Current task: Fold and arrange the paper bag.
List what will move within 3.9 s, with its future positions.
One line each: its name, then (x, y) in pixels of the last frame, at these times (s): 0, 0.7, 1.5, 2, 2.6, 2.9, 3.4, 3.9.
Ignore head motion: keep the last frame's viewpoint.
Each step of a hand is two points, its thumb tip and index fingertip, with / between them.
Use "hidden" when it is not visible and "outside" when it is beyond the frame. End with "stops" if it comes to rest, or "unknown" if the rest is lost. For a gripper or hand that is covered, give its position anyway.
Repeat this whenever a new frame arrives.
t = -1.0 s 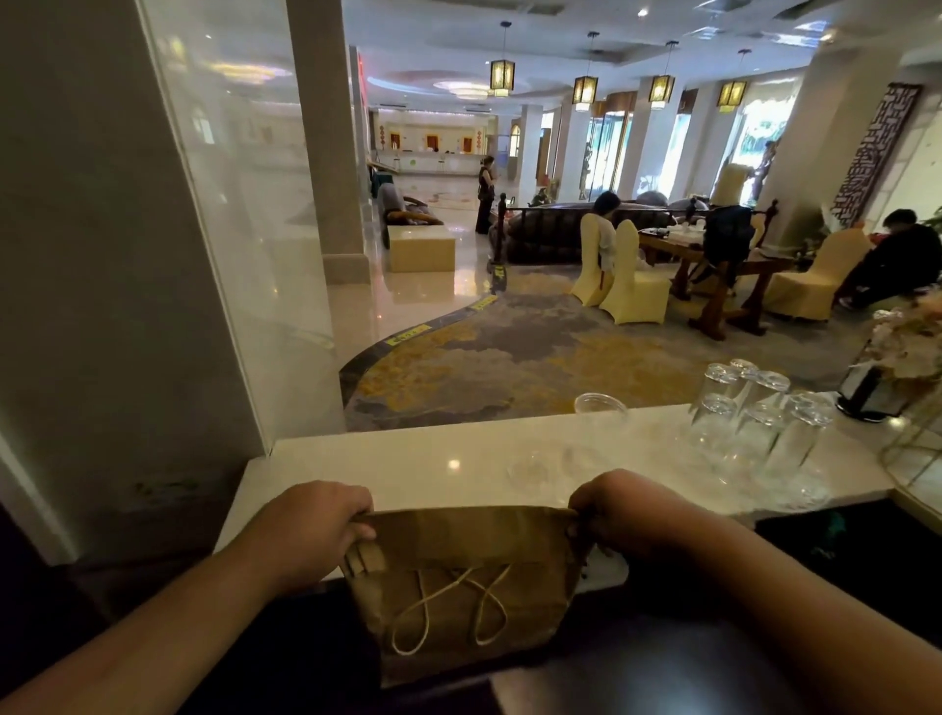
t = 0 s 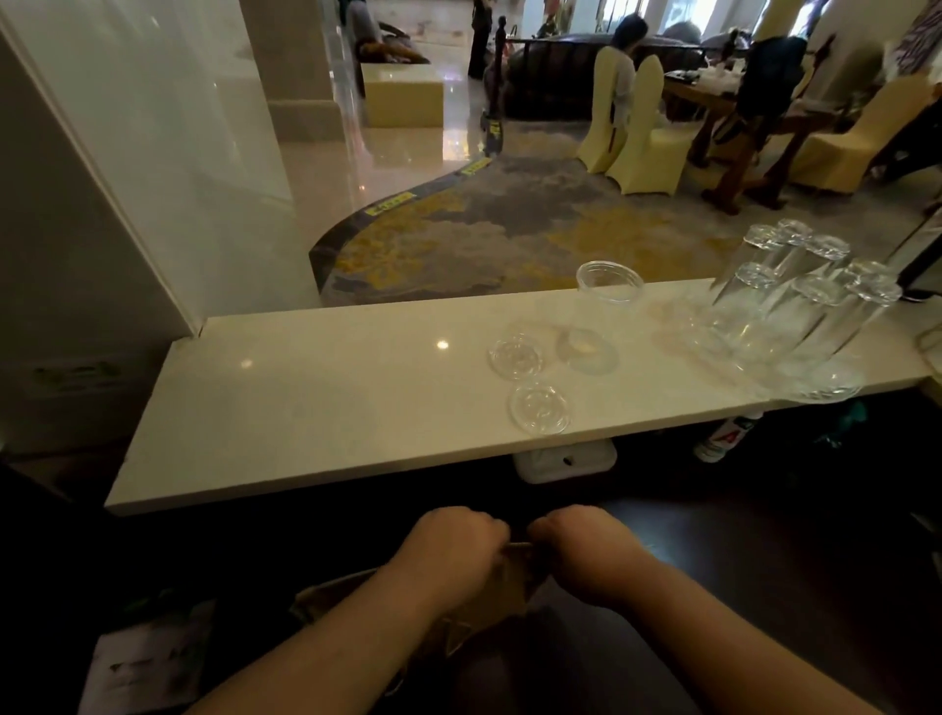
brown paper bag with rope handles: (449, 616) (413, 552) (385, 479) (376, 393) (363, 331) (365, 310) stops
left hand: (498, 550)/(485, 543) (322, 517)/(313, 516) (268, 406)/(244, 418) (234, 309)/(218, 323) (201, 231)/(162, 243) (199, 216)/(165, 226) (226, 220)/(199, 228) (248, 245)/(226, 250)
right hand: (545, 548)/(541, 552) (544, 496)/(540, 497) (564, 386)/(544, 395) (558, 309)/(558, 322) (548, 231)/(551, 246) (541, 215)/(538, 230) (523, 217)/(523, 236) (499, 234)/(501, 251)

